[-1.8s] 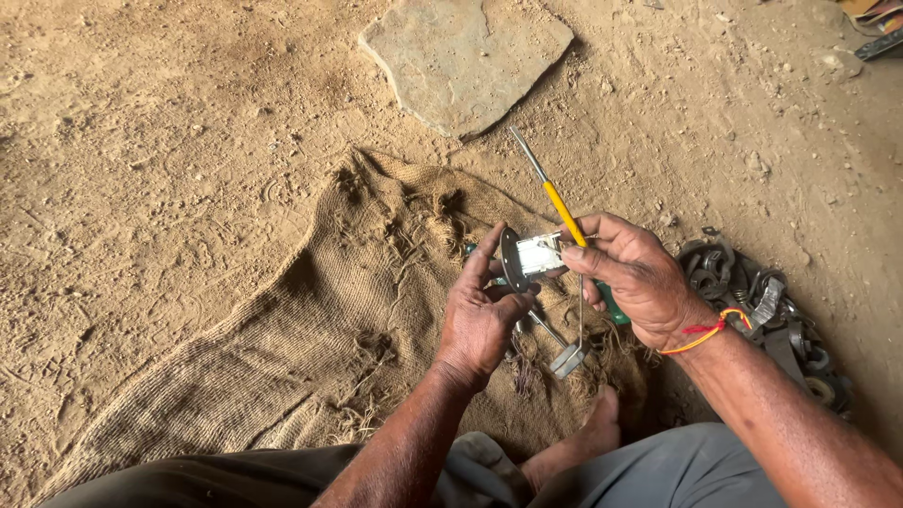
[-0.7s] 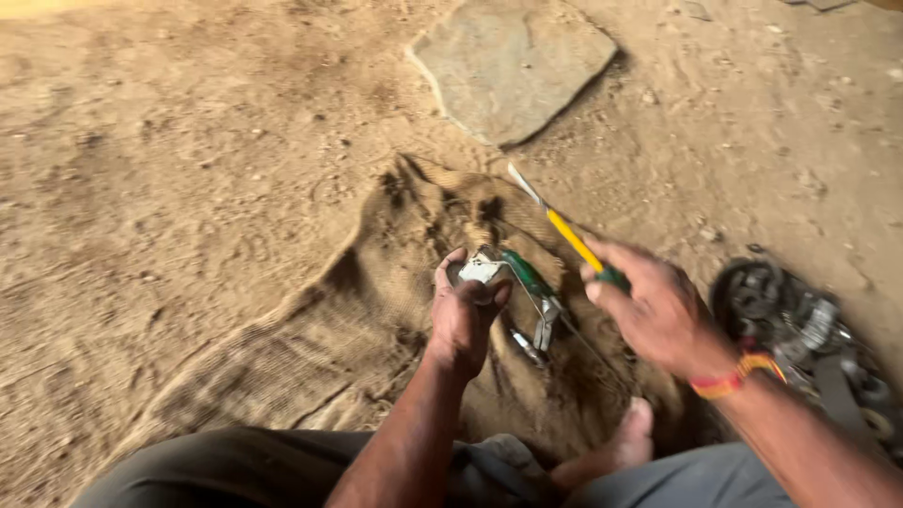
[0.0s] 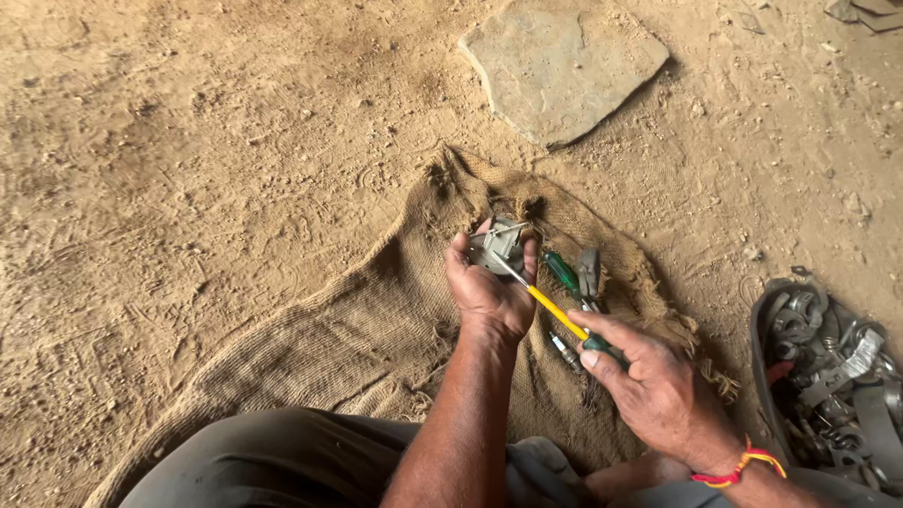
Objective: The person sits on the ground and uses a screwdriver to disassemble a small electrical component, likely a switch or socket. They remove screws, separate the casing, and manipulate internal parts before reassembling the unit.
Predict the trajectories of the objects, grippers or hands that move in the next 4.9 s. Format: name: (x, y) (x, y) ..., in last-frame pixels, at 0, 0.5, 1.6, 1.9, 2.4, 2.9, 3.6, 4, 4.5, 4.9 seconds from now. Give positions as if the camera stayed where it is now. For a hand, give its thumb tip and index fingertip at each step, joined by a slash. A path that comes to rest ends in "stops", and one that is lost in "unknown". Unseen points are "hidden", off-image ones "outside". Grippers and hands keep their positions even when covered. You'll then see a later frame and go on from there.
yellow-shafted screwdriver with green handle: (567, 320) (556, 315) (538, 300) (547, 318) (536, 313) (535, 299) (533, 316) (552, 314) (564, 324) (571, 313)
metal fuel-level sender unit with wire arm and float: (499, 246) (494, 247) (507, 257) (486, 248) (488, 250) (528, 273) (485, 254) (508, 281) (524, 281) (497, 288)
left hand: (452, 240)/(490, 224) (443, 240)/(483, 225) (465, 247)/(508, 243) (428, 246)/(491, 233) (437, 252)/(478, 228) (457, 262)/(505, 251) (433, 259)/(474, 238) (476, 250)/(485, 256) (541, 292)/(519, 277) (484, 287)/(479, 280)
right hand: (588, 356)/(577, 317) (578, 352)/(564, 314) (568, 340)/(550, 297) (576, 358)/(556, 310) (563, 359)/(546, 310) (562, 347)/(545, 305) (568, 364)/(543, 312) (568, 340)/(559, 310) (562, 346)/(558, 316) (577, 340)/(573, 306)

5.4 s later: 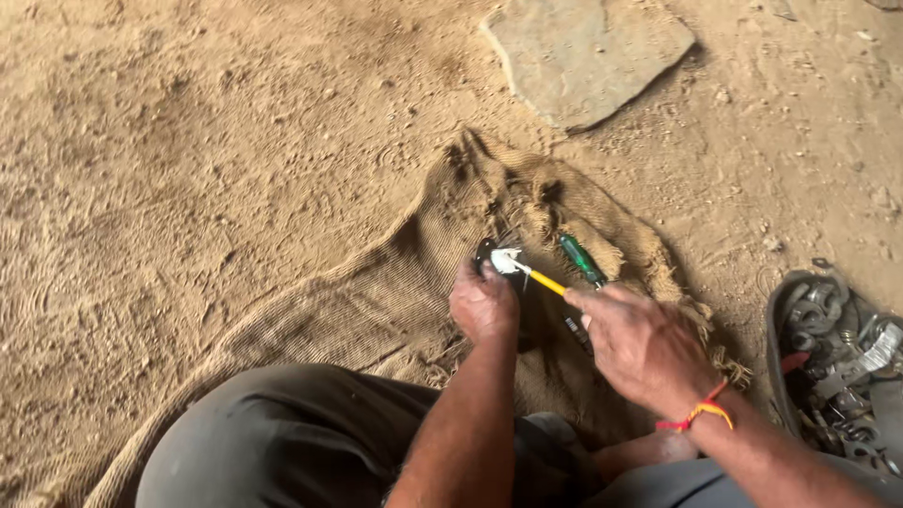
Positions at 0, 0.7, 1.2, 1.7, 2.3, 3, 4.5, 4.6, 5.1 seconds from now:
yellow-shafted screwdriver with green handle: (559, 289) (536, 239) (540, 238) (518, 256) (525, 272) (537, 278) (537, 290) (539, 290) (550, 300)
metal fuel-level sender unit with wire arm and float: (504, 262) (502, 260) (505, 262) (504, 258) (507, 256) (516, 256) (525, 259) stops
left hand: (486, 263)/(481, 265) (488, 263)/(490, 271) (490, 262)/(490, 271) (489, 263)/(493, 271) (494, 264)/(493, 273) (503, 268)/(506, 277) (512, 270)/(514, 280) stops
right hand: (592, 319)/(571, 289) (566, 238)/(550, 236) (572, 232)/(549, 234) (564, 262)/(554, 260) (548, 293)/(551, 288) (569, 312)/(561, 295) (556, 326)/(552, 307) (559, 329)/(553, 308) (568, 327)/(561, 307)

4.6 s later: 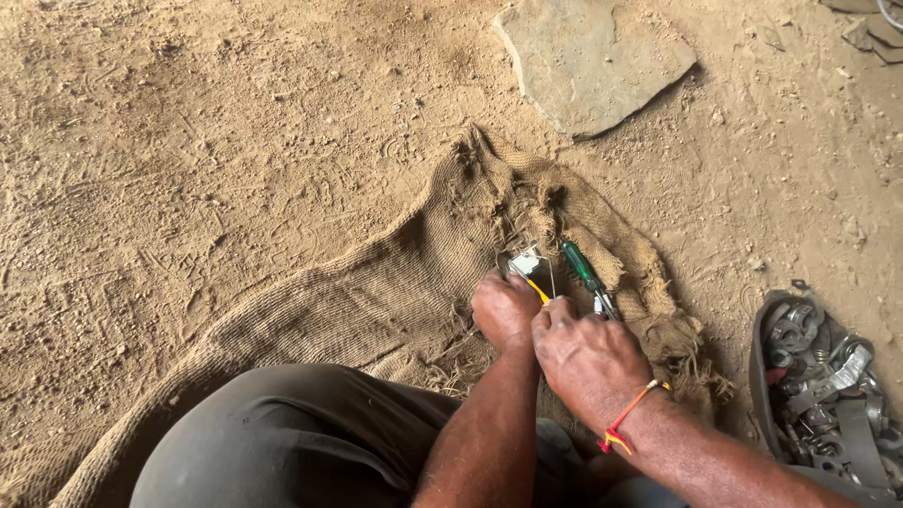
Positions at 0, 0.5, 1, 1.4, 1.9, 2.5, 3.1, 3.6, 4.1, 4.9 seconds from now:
yellow-shafted screwdriver with green handle: (545, 298) (554, 308) (564, 323) (560, 315) (555, 312) (561, 318) (575, 306) (568, 313) (565, 313) (588, 322)
metal fuel-level sender unit with wire arm and float: (523, 264) (525, 267) (531, 269) (533, 270) (534, 268) (531, 268) (535, 272) (538, 271) (535, 271) (543, 273)
left hand: (511, 276)/(511, 285) (514, 280)/(512, 287) (518, 284)/(511, 284) (521, 286)/(518, 293) (524, 283)/(519, 292) (521, 287)/(519, 294) (523, 288)/(516, 283) (525, 286)/(520, 282) (523, 284)/(524, 285) (535, 285)/(528, 283)
right hand: (564, 338)/(558, 316) (572, 336)/(564, 315) (584, 362)/(572, 331) (578, 348)/(565, 319) (568, 348)/(561, 322) (583, 361)/(568, 331) (599, 336)/(586, 315) (585, 344)/(578, 325) (582, 346)/(570, 325) (604, 350)/(605, 323)

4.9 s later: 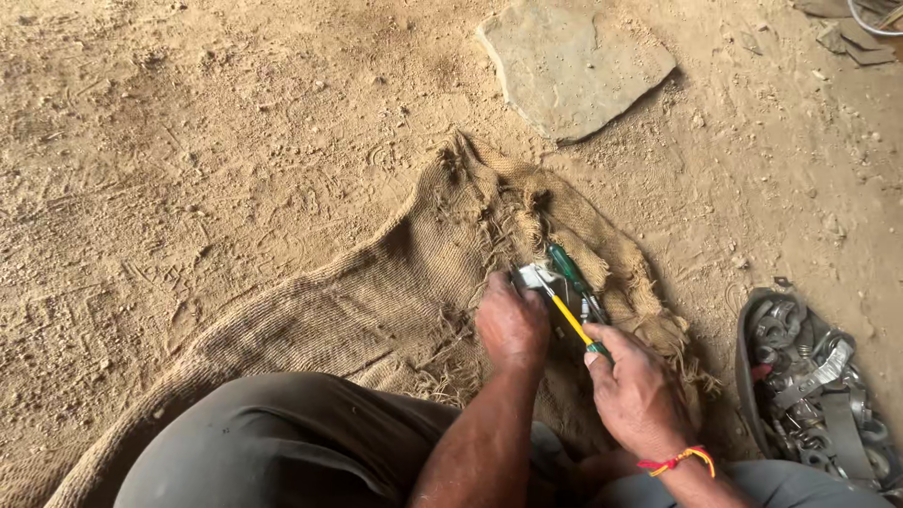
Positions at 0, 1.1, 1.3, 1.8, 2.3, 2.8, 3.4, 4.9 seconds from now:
yellow-shafted screwdriver with green handle: (576, 325) (631, 242) (644, 238) (650, 252) (684, 228) (679, 218) (678, 211) (668, 216)
metal fuel-level sender unit with wire arm and float: (531, 277) (590, 264) (606, 270) (592, 266) (590, 278) (597, 272) (606, 279) (600, 267)
left hand: (523, 288)/(516, 287) (564, 279)/(563, 254) (586, 254)/(568, 253) (565, 232)/(572, 256) (562, 246)/(578, 263) (569, 263)/(585, 245) (582, 279)/(601, 264) (585, 261)/(599, 247)
right hand: (592, 351)/(592, 325) (615, 267)/(610, 258) (630, 260)/(620, 253) (644, 265)/(628, 266) (668, 276)/(691, 257) (673, 248)/(705, 227) (676, 244)/(710, 222) (670, 251)/(701, 243)

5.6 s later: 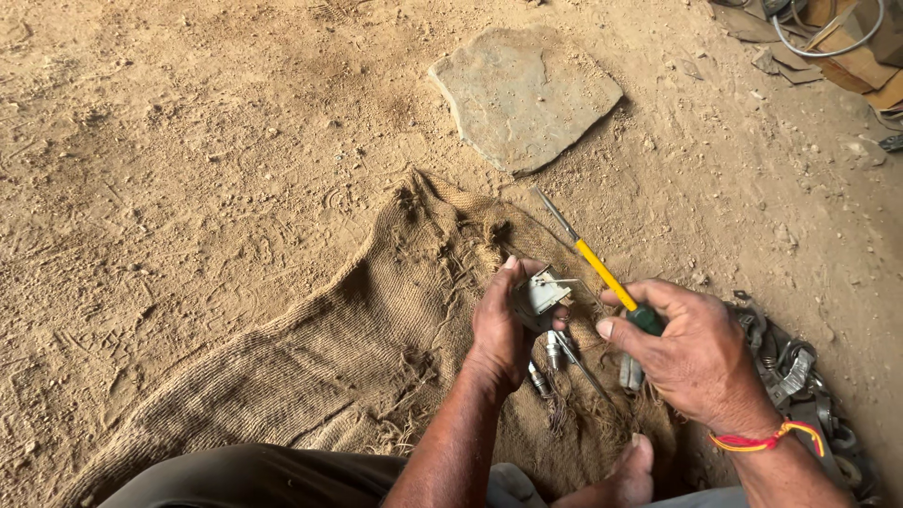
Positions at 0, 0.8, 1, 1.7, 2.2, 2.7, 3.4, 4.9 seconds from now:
yellow-shafted screwdriver with green handle: (607, 277) (600, 293) (593, 301) (606, 290) (581, 311) (592, 294) (587, 310) (562, 355)
metal fuel-level sender unit with wire arm and float: (542, 295) (540, 291) (536, 290) (551, 286) (531, 291) (559, 317) (563, 327) (484, 271)
left hand: (505, 259)/(540, 269) (490, 254)/(531, 249) (491, 249)/(529, 238) (508, 252)/(543, 246) (483, 245)/(532, 248) (526, 260)/(569, 278) (542, 265)/(576, 294) (427, 257)/(484, 248)
right hand: (600, 327)/(609, 304) (593, 337)/(594, 319) (587, 340)/(590, 328) (593, 334)/(598, 326) (574, 345)/(586, 343) (573, 315)/(565, 302) (566, 322)/(572, 337) (563, 387)/(561, 351)

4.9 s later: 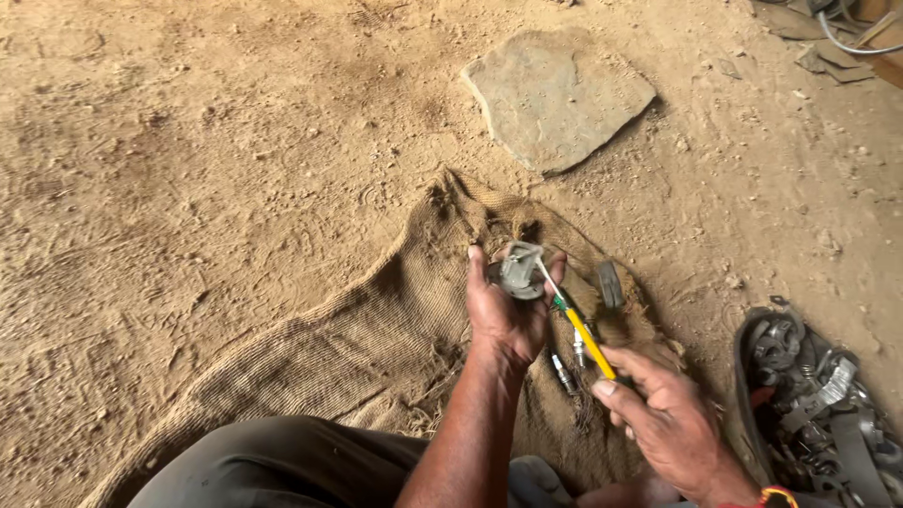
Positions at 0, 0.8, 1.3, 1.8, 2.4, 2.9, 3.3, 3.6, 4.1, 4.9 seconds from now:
yellow-shafted screwdriver with green handle: (597, 354) (612, 361) (591, 324) (602, 283) (587, 306) (559, 362) (563, 360) (553, 369) (545, 368) (547, 361)
metal fuel-level sender unit with wire arm and float: (521, 270) (519, 268) (528, 280) (564, 305) (518, 307) (512, 310) (516, 304) (508, 308) stops
left hand: (465, 254)/(521, 247) (484, 267)/(506, 260) (488, 277)/(524, 267) (504, 274)/(546, 284) (511, 301)/(508, 299) (501, 300)/(489, 310) (509, 303)/(499, 304) (494, 306)/(485, 320) (497, 303)/(492, 315) (501, 309)/(496, 312)
right hand: (597, 386)/(596, 351) (617, 377)/(604, 343) (567, 323)/(572, 333) (584, 297)/(586, 284) (582, 307)/(586, 316) (556, 369)/(555, 352) (559, 371)/(554, 360) (555, 385)/(547, 370) (550, 401)/(551, 358) (558, 397)/(550, 359)

